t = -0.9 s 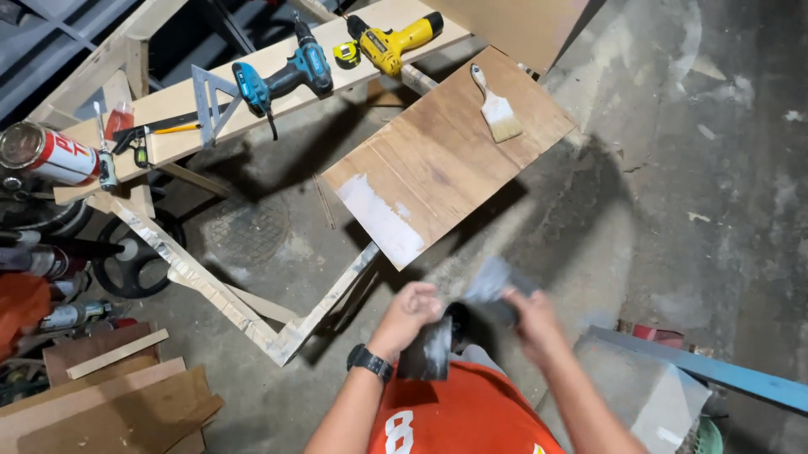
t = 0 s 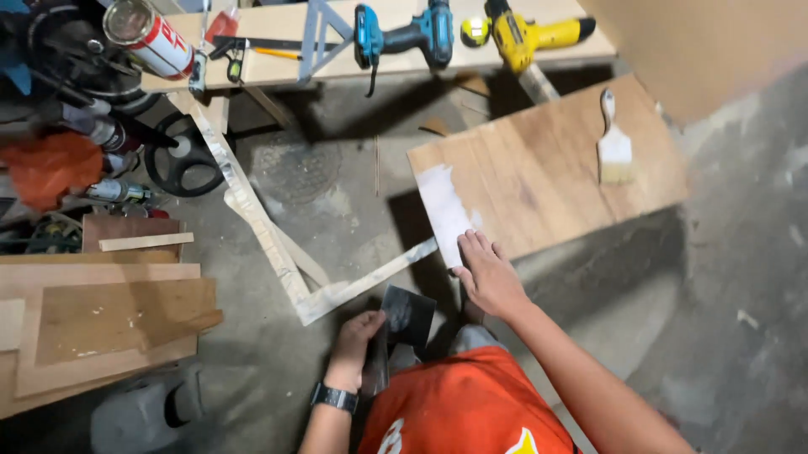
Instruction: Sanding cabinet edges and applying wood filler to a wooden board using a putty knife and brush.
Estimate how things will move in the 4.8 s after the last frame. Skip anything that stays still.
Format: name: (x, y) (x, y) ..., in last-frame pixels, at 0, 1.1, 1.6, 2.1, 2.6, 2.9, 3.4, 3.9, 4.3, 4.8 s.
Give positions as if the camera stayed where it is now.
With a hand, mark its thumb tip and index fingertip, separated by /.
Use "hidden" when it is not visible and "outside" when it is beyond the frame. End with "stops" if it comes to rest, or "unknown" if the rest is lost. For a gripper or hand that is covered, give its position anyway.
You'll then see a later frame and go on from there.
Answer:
paintbrush with white handle: (614, 143) (602, 142) (491, 132) (520, 170) (548, 257) (534, 234) (481, 133) (583, 243) (491, 131) (450, 160)
metal putty scraper blade: (376, 357) (425, 328) (435, 341) (412, 340) (401, 335) (416, 327) (448, 315) (438, 312) (435, 321) (389, 336)
metal putty scraper blade: (409, 315) (440, 280) (457, 290) (441, 296) (438, 297) (450, 291) (476, 278) (471, 280) (468, 286) (417, 300)
left hand: (382, 312)/(392, 320) (416, 284)/(424, 294) (431, 291)/(431, 306) (414, 289)/(420, 299) (411, 286)/(414, 296) (429, 278)/(430, 284) (451, 269)/(453, 276) (445, 267)/(448, 275) (443, 277)/(445, 286) (397, 292)/(401, 301)
right hand: (457, 268)/(460, 242) (584, 147)/(614, 135) (474, 129)/(485, 136) (504, 176)/(511, 177) (538, 266)/(536, 260) (524, 248)/(521, 237) (466, 138)/(472, 125) (578, 253)/(577, 245) (484, 139)/(489, 122) (442, 171)/(443, 154)

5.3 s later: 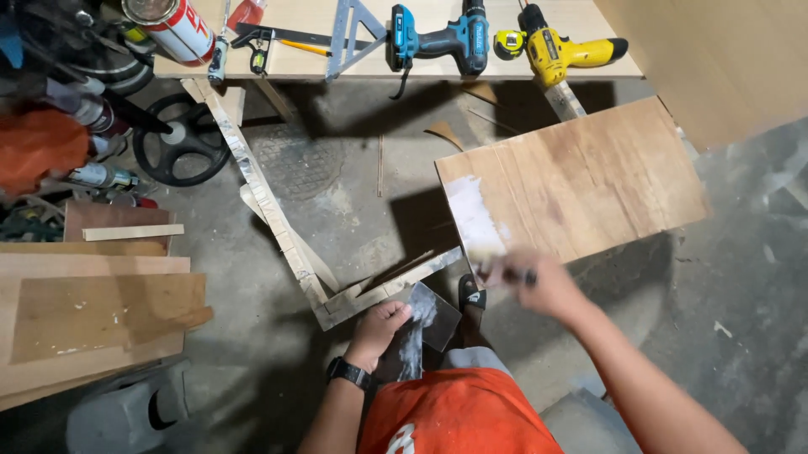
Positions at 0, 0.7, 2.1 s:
paintbrush with white handle: (500, 271) (538, 266) (512, 214)
metal putty scraper blade: (401, 353) (387, 353) (453, 309)
metal putty scraper blade: (434, 317) (418, 319) (488, 278)
left hand: (408, 308)/(410, 317) (391, 308)/(393, 319) (465, 264)/(464, 278)
right hand: (498, 280)/(493, 270) (540, 266)/(544, 254) (524, 218)/(515, 209)

